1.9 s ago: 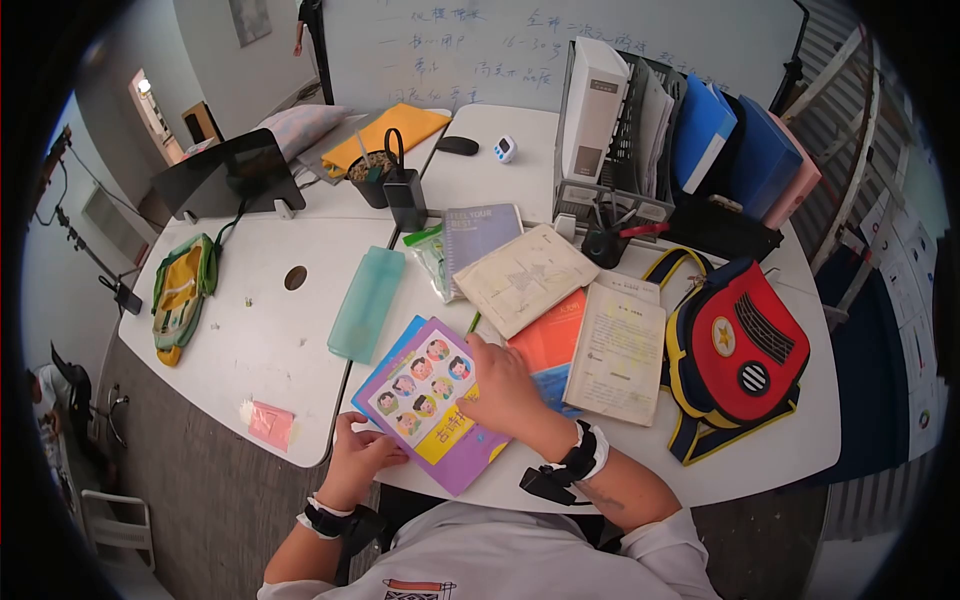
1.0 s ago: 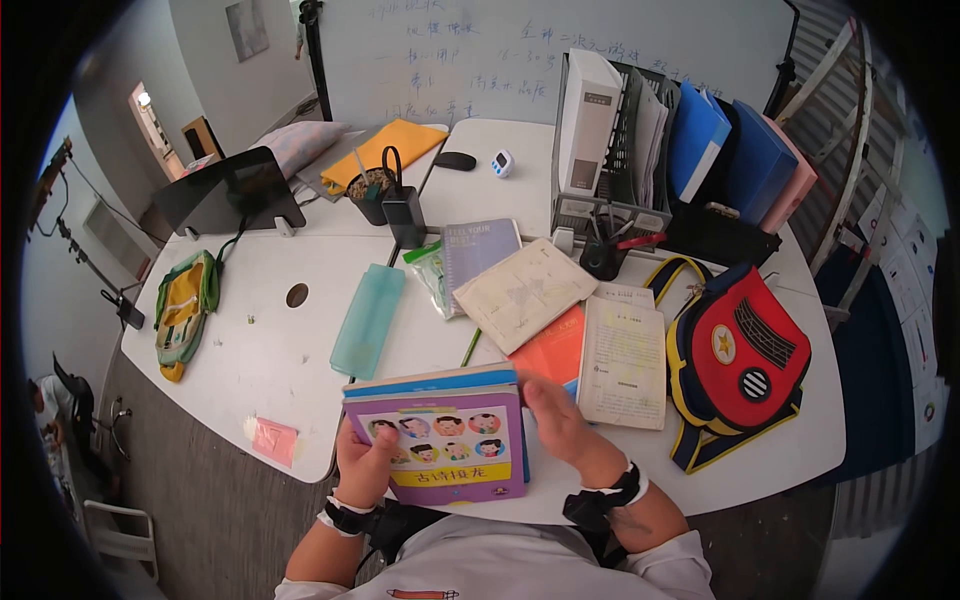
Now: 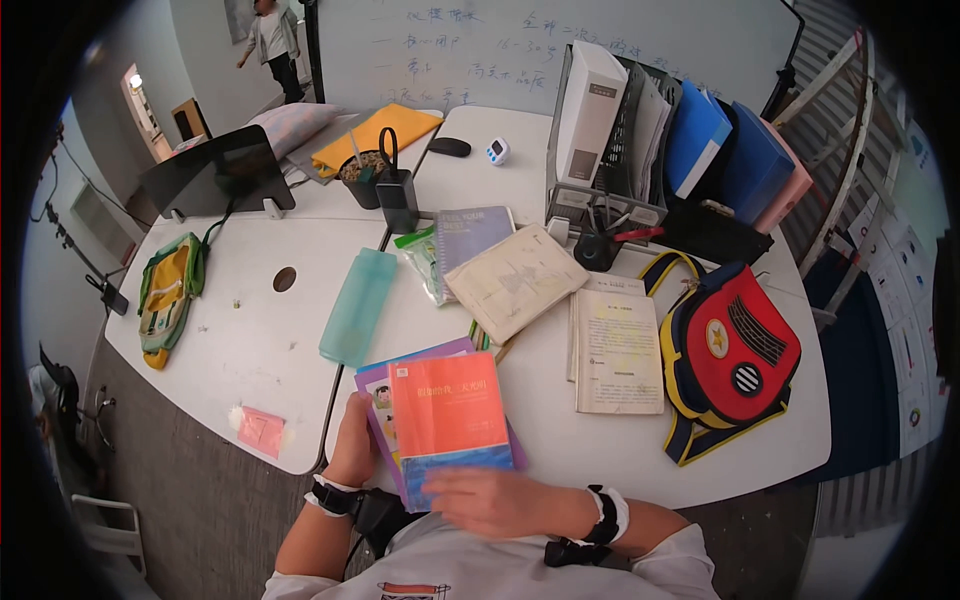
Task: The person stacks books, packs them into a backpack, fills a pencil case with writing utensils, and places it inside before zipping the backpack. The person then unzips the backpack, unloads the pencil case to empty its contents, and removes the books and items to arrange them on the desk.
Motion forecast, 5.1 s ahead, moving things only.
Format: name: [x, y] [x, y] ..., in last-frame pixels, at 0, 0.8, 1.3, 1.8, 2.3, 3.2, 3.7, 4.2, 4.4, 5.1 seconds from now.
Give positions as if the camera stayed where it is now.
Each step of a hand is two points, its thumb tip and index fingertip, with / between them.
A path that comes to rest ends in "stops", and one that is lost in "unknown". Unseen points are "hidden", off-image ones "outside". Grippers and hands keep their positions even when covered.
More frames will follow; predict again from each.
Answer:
stack of books with purple cartoon cover: [384, 402] [381, 392] [382, 389] [378, 386] [375, 383] [459, 400] [435, 385] [474, 399] [478, 399] [472, 382]
orange and blue book: [451, 424] [451, 433] [404, 482] hidden hidden hidden hidden hidden hidden hidden
coverless book with highlighted text: [617, 348] [618, 352] [463, 442] [455, 474] [448, 505] [464, 440] hidden hidden hidden hidden
worn beige book: [516, 280] [516, 280] [516, 280] [516, 281] [471, 398] [478, 469] [444, 418] [417, 423] [422, 423] [350, 383]
lavender spiral notebook: [474, 238] [474, 238] [474, 238] [474, 238] [474, 238] [474, 238] [474, 238] [478, 253] [477, 253] [417, 418]
left hand: [375, 396]/[388, 390] [415, 419]/[388, 391] [389, 408]/[381, 389] unknown
right hand: [461, 508]/[440, 498] [645, 340]/[651, 315] [501, 422]/[503, 405] [532, 300]/[552, 302] [516, 410]/[513, 407] [487, 445]/[518, 381] [510, 427]/[500, 369] [508, 274]/[540, 252] [501, 264]/[516, 256] [485, 461]/[489, 429]

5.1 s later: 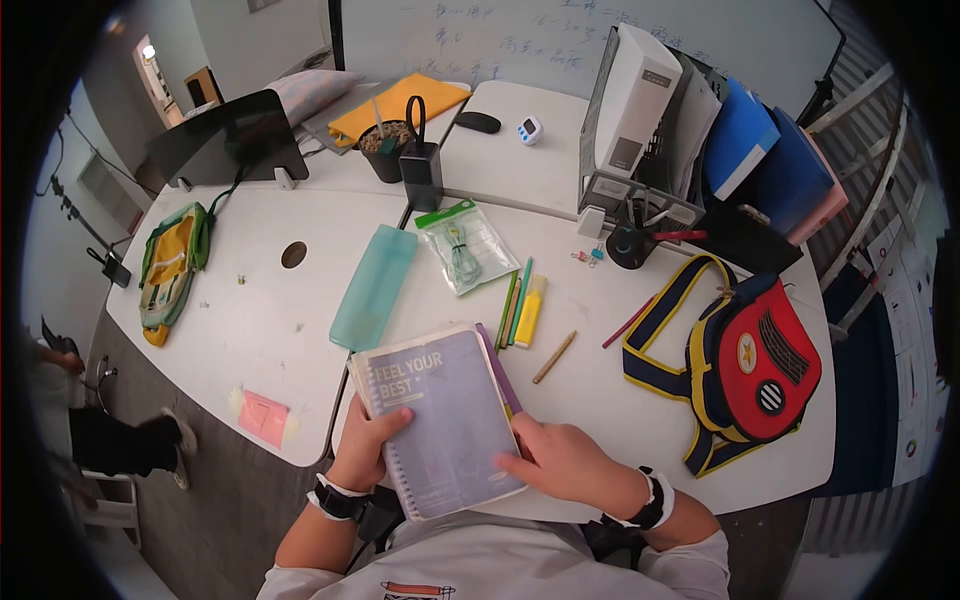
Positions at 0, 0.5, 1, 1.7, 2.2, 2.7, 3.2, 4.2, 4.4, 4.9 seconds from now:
stack of books with purple cartoon cover: [498, 382] [474, 419] [455, 386] [459, 362] [767, 299] [724, 450] [715, 433] [727, 390] [729, 399] hidden
coverless book with highlighted text: hidden [479, 450] [462, 424] [440, 401] hidden hidden hidden hidden hidden hidden
worn beige book: [363, 375] [488, 472] [472, 444] [441, 424] hidden hidden hidden hidden hidden hidden
lavender spiral notebook: [439, 424] [500, 493] [486, 460] [473, 453] [823, 444] [793, 491] [784, 440] [751, 392] [751, 402] [759, 406]
red and navy backpack: [758, 360] [758, 360] [763, 359] [738, 368] [744, 363] [749, 358] [757, 343] [746, 345] stops
left hand: [409, 413]/[406, 379] [455, 474]/[434, 421] [453, 473]/[452, 428] [432, 455]/[405, 393] [738, 468]/[719, 383] [757, 289]/[752, 291] [790, 342]/[783, 331] [771, 320]/[771, 302] [769, 320]/[766, 307] [748, 392]/[764, 373]
right hand: [506, 467]/[512, 433] [510, 465]/[540, 396] [723, 377]/[756, 349] [672, 473]/[694, 442] [748, 507]/[755, 437] [780, 525]/[774, 486] [772, 470]/[770, 446] [759, 388]/[753, 376] [765, 394]/[755, 380] [732, 385]/[731, 370]

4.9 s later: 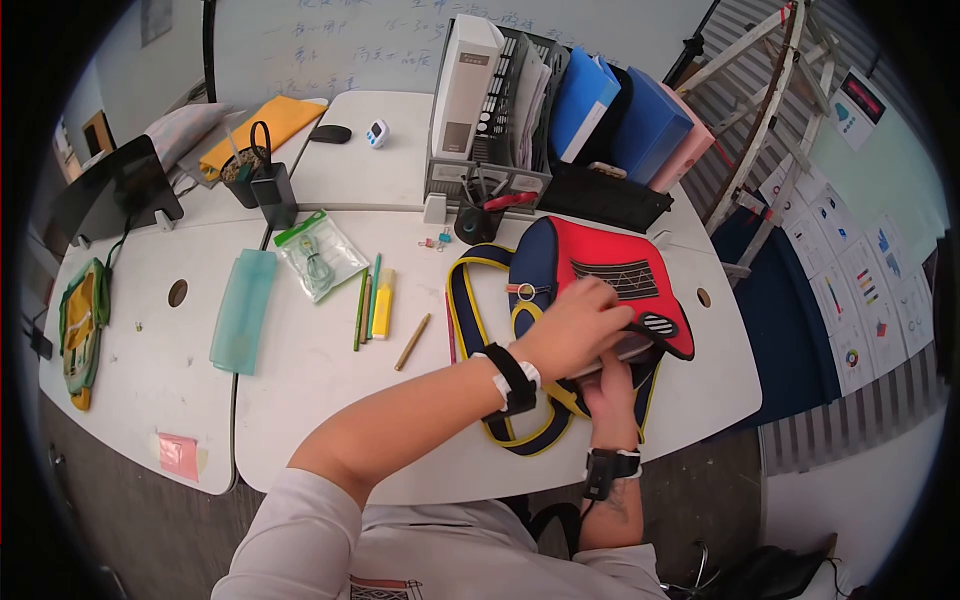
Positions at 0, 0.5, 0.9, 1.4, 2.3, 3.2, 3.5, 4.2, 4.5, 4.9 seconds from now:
red and navy backpack: [603, 294] [608, 317] [619, 308] [609, 318] stops
translucent teal pencil case: [243, 310] [243, 310] [243, 310] [243, 310] [282, 320] [334, 400] [331, 401] [364, 372] [321, 342] [321, 342]
yellow highlighter: [384, 304] [384, 304] [384, 304] [384, 304] [384, 304] [384, 304] [389, 329] [455, 304] [453, 300] [448, 295]
red pencil: [451, 330] [451, 330] [451, 330] [451, 330] [416, 310] [363, 277] [360, 283] [423, 232] [381, 284] [385, 291]
tan wooden pen: [413, 342] [413, 342] [413, 342] [413, 342] [418, 319] hidden hidden hidden [424, 351] [401, 285]
bunch of green and brown pencils: [366, 303] [366, 303] [366, 303] [366, 303] [366, 303] [354, 314] [368, 310] [424, 276] [385, 336] [395, 334]
left hand: [613, 337]/[626, 314] [537, 314]/[534, 263] [583, 352]/[577, 286] [375, 332]/[377, 317] [311, 385]/[289, 357] [314, 427]/[315, 396] [322, 436]/[315, 393] [384, 387]/[373, 345] [366, 318]/[398, 300] [377, 303]/[403, 288]
right hand: [605, 335]/[604, 321] [625, 321]/[605, 296] [610, 319]/[594, 305] [502, 405]/[505, 385] [424, 335]/[428, 301] [358, 308]/[375, 284] [367, 317]/[388, 298] [415, 268]/[422, 268] [378, 331]/[388, 326] [391, 311]/[406, 276]

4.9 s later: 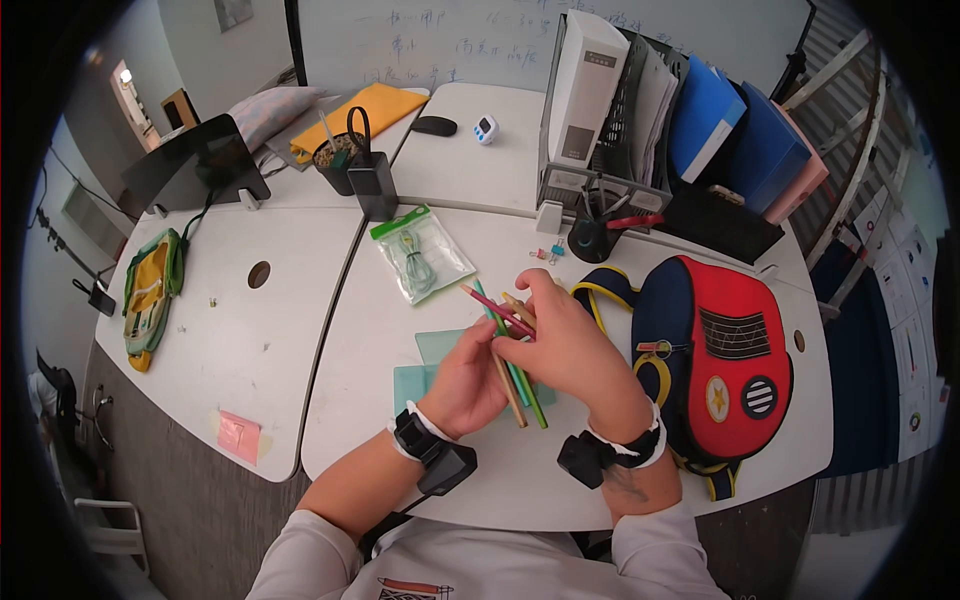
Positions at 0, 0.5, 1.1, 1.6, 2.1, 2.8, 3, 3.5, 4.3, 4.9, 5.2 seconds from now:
translucent teal pencil case: [442, 372] [442, 372] [442, 372] [442, 372] [442, 372] [442, 372] [461, 383] [463, 376] [449, 360] stops
yellow highlighter: [564, 320] [559, 312] [559, 312] [559, 312] [559, 312] [559, 312] [559, 312] [559, 312] [555, 307] [470, 380] [466, 379]
red pencil: [499, 312] [470, 341] [441, 322] [433, 326] [423, 321] [464, 366] [463, 381] [466, 379] [445, 368] stops
tan wooden pen: [519, 309] [490, 317] [438, 365] [428, 361] [420, 351] [460, 381] [469, 387] [472, 386] [466, 373] stops
bunch of green and brown pencils: [513, 371] [465, 367] [440, 348] [422, 339] [411, 335] [466, 384] [468, 394] [459, 395] [442, 392] stops
left hand: [487, 323]/[517, 308] [465, 329]/[496, 310] [461, 339]/[461, 291] [445, 339]/[454, 285] [442, 336]/[438, 293] [446, 379]/[453, 316] [434, 362]/[443, 339] [436, 353]/[439, 342] [412, 338]/[407, 329] [428, 339]/[423, 334] [429, 339]/[424, 332]
right hand: [504, 335]/[523, 297] [501, 335]/[504, 314] [497, 374]/[515, 351] [474, 416]/[490, 366] [454, 415]/[478, 350] [539, 391]/[527, 378] [535, 390]/[527, 382] [522, 370]/[515, 362] [564, 331]/[578, 308] [496, 382]/[488, 372] [494, 373]/[491, 365]

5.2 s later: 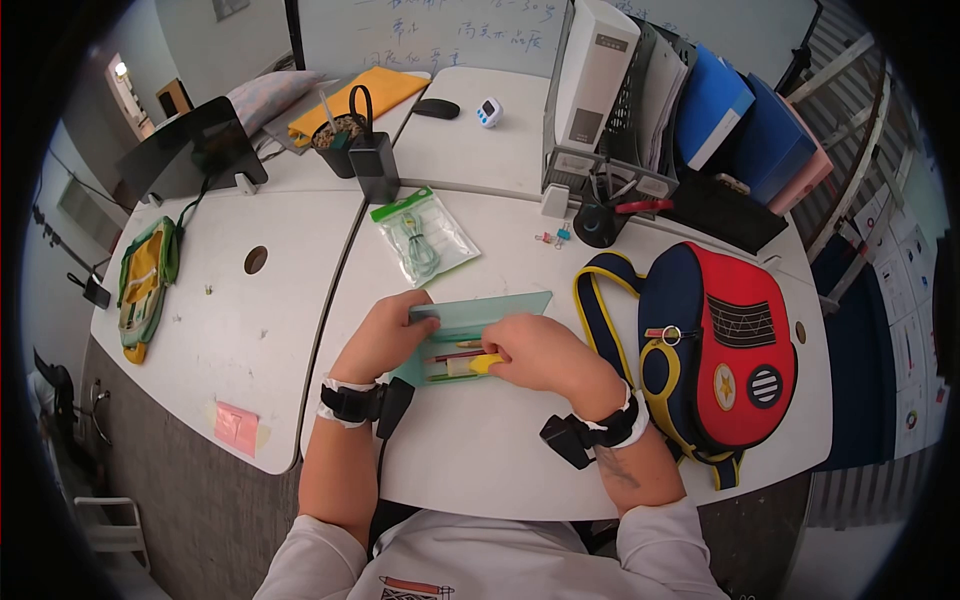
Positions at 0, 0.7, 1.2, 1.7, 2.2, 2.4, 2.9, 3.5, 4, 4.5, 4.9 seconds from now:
translucent teal pencil case: [462, 345] [467, 344] [468, 348] [506, 356] [497, 350] [494, 352] [508, 354] [507, 354] [507, 355] [519, 293] [497, 319]
clear green-topped bag with cable: [425, 237] [425, 237] [425, 237] [425, 237] [425, 237] [425, 237] [425, 237] [425, 237] [425, 237] [466, 314] [490, 366]
small colorful binder clips: [555, 235] [555, 235] [551, 233] [580, 249] [547, 289] [533, 305] [500, 345] [458, 361] [458, 361] hidden hidden
left hand: [434, 323]/[429, 317] [438, 324]/[435, 319] [429, 323]/[423, 308] [440, 387]/[450, 330] [456, 378]/[464, 323] [455, 370]/[461, 328] [444, 309]/[441, 324] [449, 333]/[449, 333] [448, 314]/[441, 292] [456, 344]/[455, 336] [484, 319]/[457, 298]
right hand: [501, 359]/[498, 351] [503, 357]/[495, 350] [535, 254]/[530, 226] [564, 257]/[562, 249] [505, 342]/[499, 343] [511, 351]/[504, 356] [499, 352]/[495, 350] [520, 305]/[517, 297] [539, 377]/[518, 332] [510, 327]/[542, 280] [480, 339]/[529, 299]

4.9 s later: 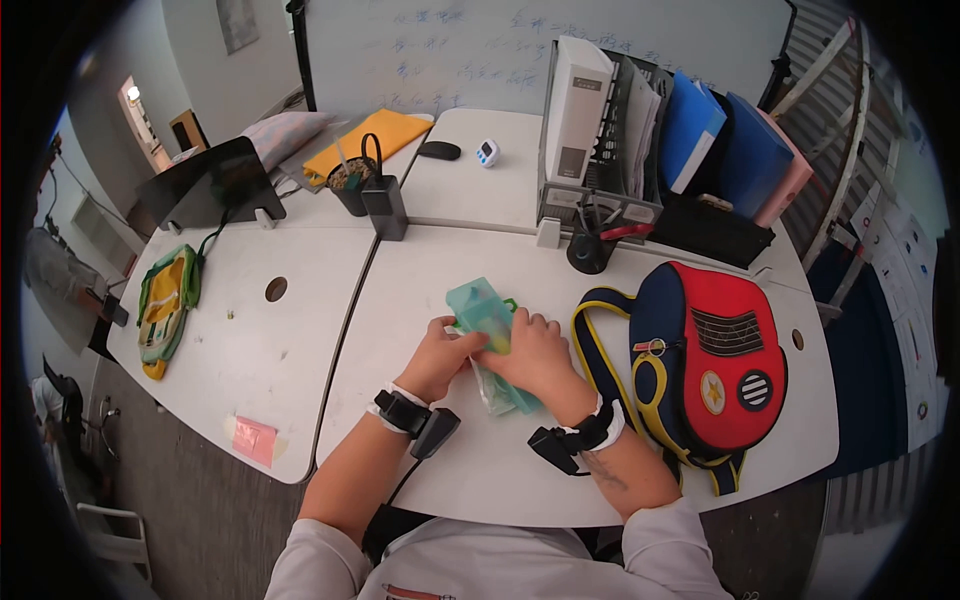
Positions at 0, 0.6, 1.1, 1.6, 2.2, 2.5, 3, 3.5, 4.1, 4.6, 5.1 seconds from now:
translucent teal pencil case: [495, 339] [612, 359] [795, 434] [731, 395] hidden hidden hidden hidden hidden hidden hidden
clear green-topped bag with cable: [492, 384] [658, 364] [764, 447] [710, 400] hidden hidden hidden hidden hidden hidden hidden
left hand: [484, 340]/[460, 323] [614, 354]/[562, 319] [690, 409]/[718, 398] [723, 360]/[734, 342] [668, 337]/[657, 335] [674, 445]/[680, 444] [661, 416]/[693, 390] [654, 419]/[681, 402] [510, 366]/[490, 383] [525, 381]/[501, 396] [540, 393]/[516, 408]
right hand: [481, 359]/[525, 322] [651, 454]/[660, 378] [793, 492]/[786, 459] [750, 386]/[735, 366] [717, 455]/[703, 481] [699, 416]/[666, 428] [682, 471]/[681, 474] [800, 361]/[798, 363] [509, 400]/[517, 409] [577, 398]/[577, 391] [785, 380]/[775, 391]

